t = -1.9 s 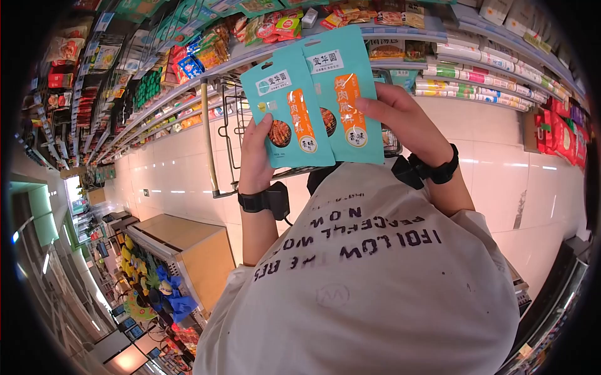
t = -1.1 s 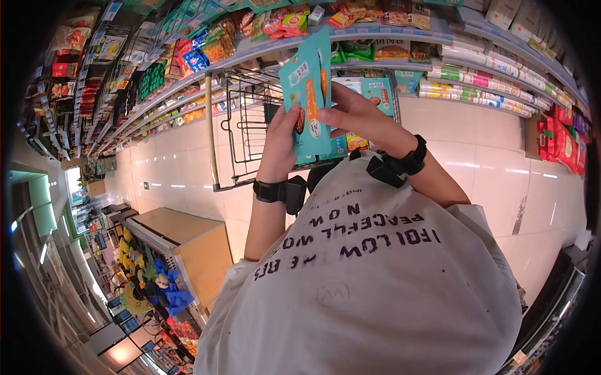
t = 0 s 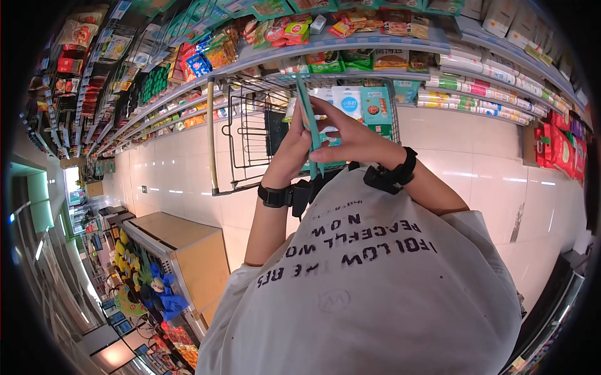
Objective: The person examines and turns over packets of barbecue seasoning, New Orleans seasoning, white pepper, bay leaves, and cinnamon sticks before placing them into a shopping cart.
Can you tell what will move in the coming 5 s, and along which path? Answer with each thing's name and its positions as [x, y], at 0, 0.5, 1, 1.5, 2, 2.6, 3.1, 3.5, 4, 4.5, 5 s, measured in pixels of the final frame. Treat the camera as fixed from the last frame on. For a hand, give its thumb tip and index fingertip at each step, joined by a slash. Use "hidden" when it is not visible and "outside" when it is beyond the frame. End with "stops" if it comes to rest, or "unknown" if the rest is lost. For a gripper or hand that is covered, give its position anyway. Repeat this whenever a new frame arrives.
teal barbecue seasoning packet with orange label: [308, 122] [304, 135] [293, 142] [269, 133] [265, 136] [263, 139] [269, 133] [255, 125] [265, 128] [271, 148] [261, 162]
teal barbecue seasoning packet with orange label: [312, 118] [308, 116] [304, 112] [306, 105] [301, 106] [304, 113] [306, 108] [322, 79] [303, 114] [288, 136] [278, 159]
left hand: [305, 129]/[306, 98] [303, 140]/[311, 114] [271, 132]/[300, 121] [257, 141]/[282, 117] [254, 144]/[278, 120] [269, 152]/[269, 133] [260, 132]/[262, 121] [238, 139]/[237, 126] [245, 136]/[246, 126] [260, 153]/[273, 147] [248, 164]/[253, 157]
right hand: [314, 157]/[309, 100] [312, 155]/[311, 98] [316, 147]/[315, 96] [312, 132]/[321, 86] [305, 137]/[319, 78] [316, 120]/[310, 100] [326, 101]/[318, 91] [345, 80]/[338, 71] [313, 110]/[301, 106] [294, 143]/[284, 137] [275, 158]/[268, 158]

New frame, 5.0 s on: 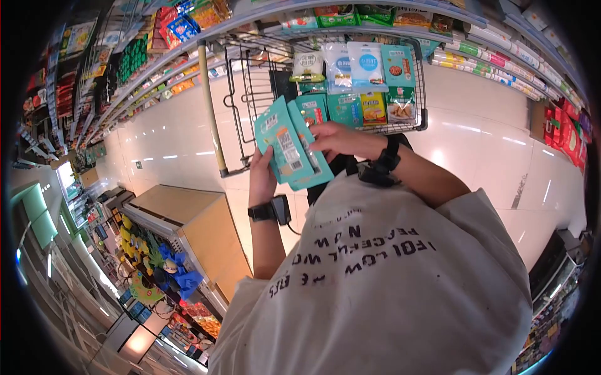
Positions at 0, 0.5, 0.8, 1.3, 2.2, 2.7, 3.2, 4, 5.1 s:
teal barbecue seasoning packet with orange label: [283, 143] [253, 118] [254, 89] hidden hidden hidden hidden hidden hidden
teal barbecue seasoning packet with orange label: [310, 145] [280, 111] [260, 89] [355, 103] [371, 106] [368, 106] [368, 106] hidden hidden
teal bay leaf packet with green label: hidden hidden hidden hidden hidden outside outside [293, 92] [411, 200]
left hand: [268, 148]/[272, 137] [243, 127]/[243, 118] [266, 118]/[254, 95] [336, 105]/[335, 88] [360, 111]/[355, 108] [257, 57]/[263, 52] outside [289, 119]/[296, 110] [388, 229]/[388, 214]
right hand: [309, 147]/[297, 143] [281, 116]/[286, 102] [267, 130]/[270, 97] [366, 119]/[365, 106] [386, 107]/[389, 112] outside/[384, 0] outside [326, 111]/[325, 101] [427, 210]/[418, 193]

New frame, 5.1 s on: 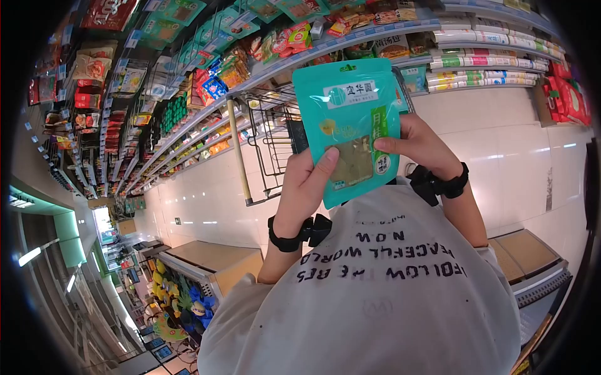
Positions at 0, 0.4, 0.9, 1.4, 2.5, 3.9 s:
teal bay leaf packet with green label: [349, 131] [278, 128] [253, 133] [254, 130] [258, 136] [262, 137]
left hand: [334, 153]/[340, 152] [263, 144]/[267, 130] [245, 147]/[240, 129] [243, 143]/[234, 122] [240, 138]/[255, 133] [228, 150]/[241, 147]
right hand: [376, 145]/[370, 140] [300, 130]/[298, 124] [261, 137]/[263, 132] [256, 136]/[262, 134] [256, 159]/[260, 116] [259, 150]/[263, 122]

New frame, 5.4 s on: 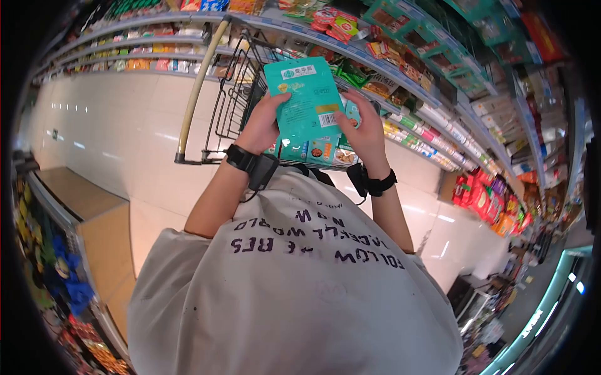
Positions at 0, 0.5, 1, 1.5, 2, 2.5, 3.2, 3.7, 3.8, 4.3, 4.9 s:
teal bay leaf packet with green label: [305, 101] [335, 140] [351, 149] [349, 149] [349, 149] hidden hidden hidden hidden hidden hidden
teal bay leaf packet with green label: hidden hidden hidden hidden outside outside outside [347, 80] [347, 100] [365, 132] [433, 169]
left hand: [292, 96]/[300, 88] [331, 136]/[324, 130] [339, 151]/[339, 149] [337, 123]/[337, 128] [275, 9]/[285, 12] outside outside [323, 66]/[326, 68] [323, 83]/[326, 87] [351, 118]/[348, 119] [427, 142]/[423, 145]
right hand: [338, 113]/[349, 95] [351, 151]/[354, 142] [349, 153]/[353, 149] [345, 158]/[346, 152] [370, 57]/[367, 52] outside outside/[363, 1] [353, 94]/[348, 87] [352, 117]/[347, 108] [362, 150]/[357, 134] [431, 179]/[422, 165]

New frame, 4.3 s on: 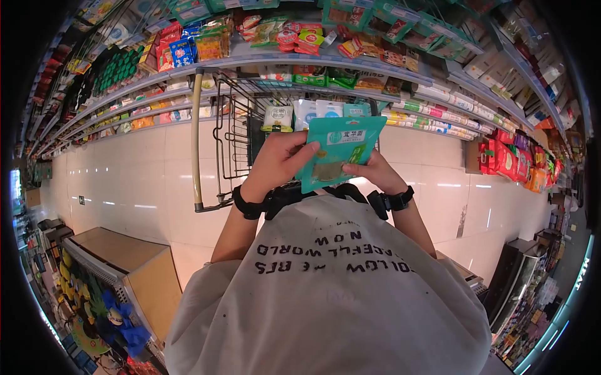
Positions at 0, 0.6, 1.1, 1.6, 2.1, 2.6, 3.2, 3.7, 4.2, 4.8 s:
teal bay leaf packet with green label: [338, 154] [421, 164] [450, 159] [455, 155] [456, 152] [446, 158] [440, 159] [441, 166] [436, 163] [425, 164]
left hand: [317, 148]/[317, 148] [409, 140]/[408, 143] [449, 166]/[442, 157] [449, 153]/[443, 143] [445, 151]/[438, 136] [442, 155]/[434, 143] [419, 157]/[418, 146] [437, 170]/[433, 146] [443, 165]/[438, 164] [435, 162]/[429, 162]
right hand: [346, 167]/[340, 152] [428, 174]/[417, 160] [452, 176]/[444, 159] [465, 166]/[453, 151] [473, 166]/[462, 156] [463, 158]/[452, 152] [467, 178]/[452, 165] [446, 191]/[446, 143] [430, 189]/[449, 143] [437, 171]/[436, 136]

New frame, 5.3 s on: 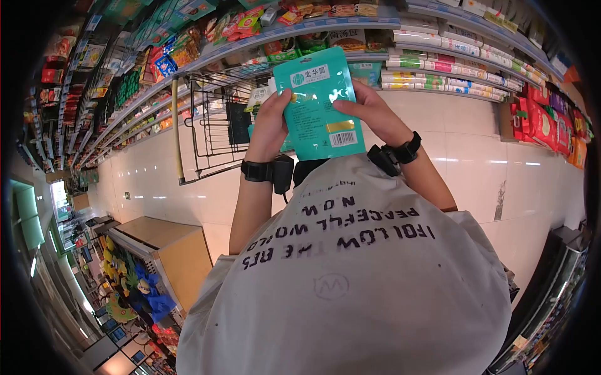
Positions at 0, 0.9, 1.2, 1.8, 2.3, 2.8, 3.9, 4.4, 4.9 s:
teal bay leaf packet with green label: [320, 106] [319, 119] [330, 108] [335, 116] [335, 116] [335, 116] hidden hidden hidden
teal cinnamon stick packet with red label: outside outside outside outside outside outside [173, 69] [145, 134] [134, 155]
teal cinnamon stick packet with red label: hidden hidden hidden hidden hidden hidden [203, 68] [147, 142] [141, 154]
left hand: [286, 90]/[298, 87] [299, 111]/[307, 112] [322, 113]/[322, 112] [260, 108]/[267, 110] [211, 57]/[218, 53] outside [196, 80]/[205, 71] [145, 154]/[151, 144] [138, 159]/[142, 152]
right hand: [338, 102]/[330, 83] [332, 111]/[334, 106] [335, 111]/[340, 98] [324, 132]/[327, 132] [285, 34]/[291, 25] outside [220, 72]/[228, 63] [174, 129]/[181, 115] [161, 140]/[168, 132]

